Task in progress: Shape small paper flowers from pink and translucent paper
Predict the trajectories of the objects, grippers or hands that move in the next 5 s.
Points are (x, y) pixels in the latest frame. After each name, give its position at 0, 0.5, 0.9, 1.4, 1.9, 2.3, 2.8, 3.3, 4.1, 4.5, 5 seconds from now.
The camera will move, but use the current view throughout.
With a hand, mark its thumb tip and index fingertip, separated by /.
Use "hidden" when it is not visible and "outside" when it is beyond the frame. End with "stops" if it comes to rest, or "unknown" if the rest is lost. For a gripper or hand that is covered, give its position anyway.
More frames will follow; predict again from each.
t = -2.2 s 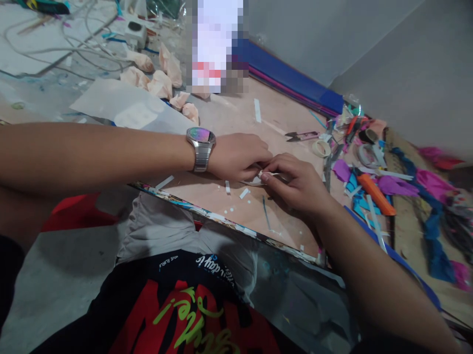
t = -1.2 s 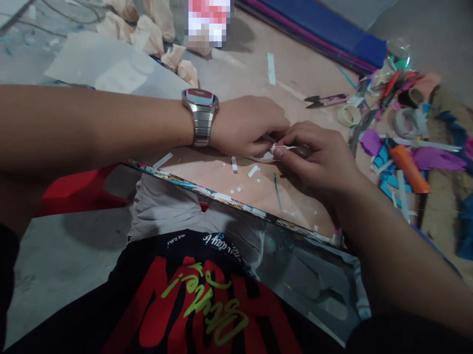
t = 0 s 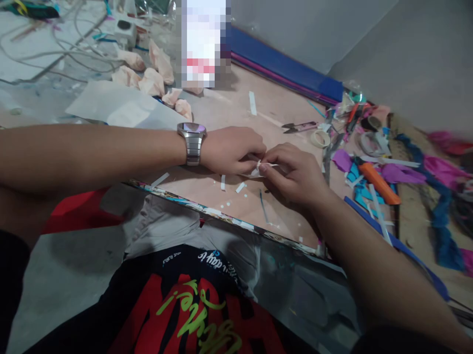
left hand: (254, 166)/(253, 167) (266, 165)/(256, 164) (267, 165)/(255, 166) (267, 160)/(251, 163) (268, 158)/(250, 162) (264, 156)/(250, 160) (256, 147)/(250, 149) (264, 162)/(248, 165) (252, 161)/(246, 169) (255, 162)/(246, 170) (261, 164)/(247, 170)
right hand: (259, 167)/(262, 171) (265, 163)/(266, 167) (264, 163)/(266, 167) (266, 160)/(263, 163) (267, 159)/(265, 162) (267, 160)/(266, 162) (267, 160)/(265, 163) (264, 164)/(262, 165) (265, 166)/(259, 166) (268, 165)/(262, 167) (268, 164)/(264, 165)

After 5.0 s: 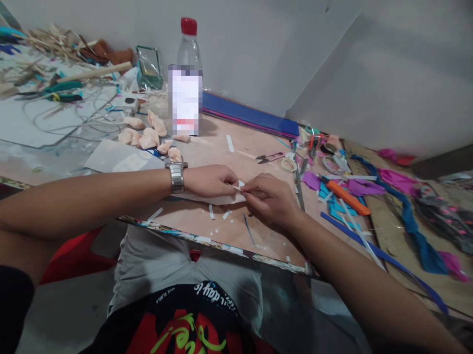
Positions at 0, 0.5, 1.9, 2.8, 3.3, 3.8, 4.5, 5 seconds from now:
left hand: (238, 193)/(229, 198) (236, 195)/(230, 198) (240, 192)/(235, 199) (239, 189)/(229, 194) (242, 190)/(230, 193) (241, 187)/(235, 188) stops

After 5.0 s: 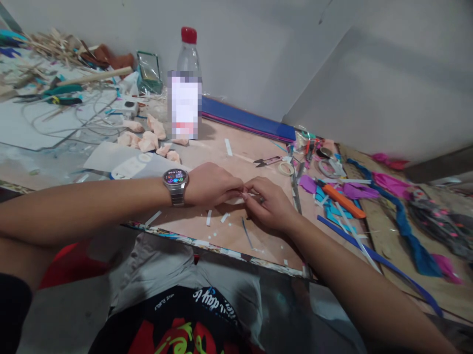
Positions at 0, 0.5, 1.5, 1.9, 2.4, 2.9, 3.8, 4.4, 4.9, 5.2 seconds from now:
left hand: (241, 194)/(231, 192) (240, 194)/(231, 192) (237, 196)/(230, 195) (235, 200)/(231, 199) stops
right hand: (244, 195)/(243, 197) (245, 195)/(244, 198) (240, 198)/(240, 200) (240, 201)/(239, 202) (238, 201)/(239, 203) stops

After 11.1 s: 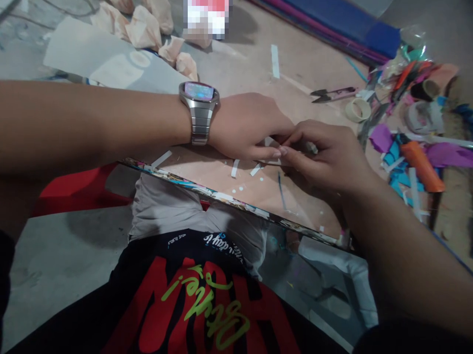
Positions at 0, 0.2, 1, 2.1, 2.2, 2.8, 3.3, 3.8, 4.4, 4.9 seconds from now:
translucent white paper sheet: (120, 65) (119, 66) (121, 68) (125, 69) (125, 69) (128, 72) (133, 76) (133, 77) (123, 70) (118, 64)
left hand: (279, 155)/(275, 152) (278, 155)/(274, 151) (280, 152)/(276, 150) (280, 152)/(282, 149) (280, 154)/(282, 150) (282, 154)/(283, 150) (282, 154)/(282, 150) (282, 155)/(280, 148) (277, 147)/(275, 149) (284, 141)/(276, 141)

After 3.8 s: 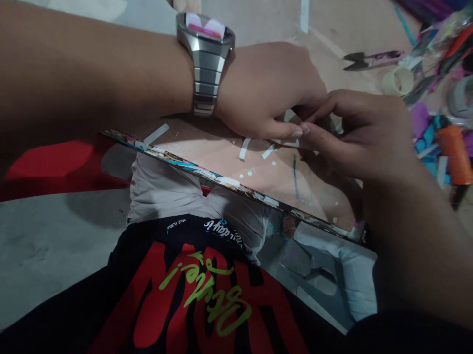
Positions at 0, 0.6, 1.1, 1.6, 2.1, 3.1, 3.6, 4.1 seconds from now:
translucent white paper sheet: (111, 9) outside outside outside outside outside outside outside
left hand: (306, 132)/(300, 126) (300, 122)/(293, 127) (310, 114)/(296, 116) (321, 107)/(297, 114) (313, 99)/(301, 104) (326, 54)/(316, 70) (309, 65)/(309, 72) (327, 104)/(296, 116)
right hand: (295, 128)/(305, 133) (295, 129)/(305, 132) (305, 118)/(310, 121) (317, 108)/(319, 114) (329, 105)/(334, 110) (347, 102)/(345, 106) (343, 99)/(342, 105) (325, 110)/(321, 114)

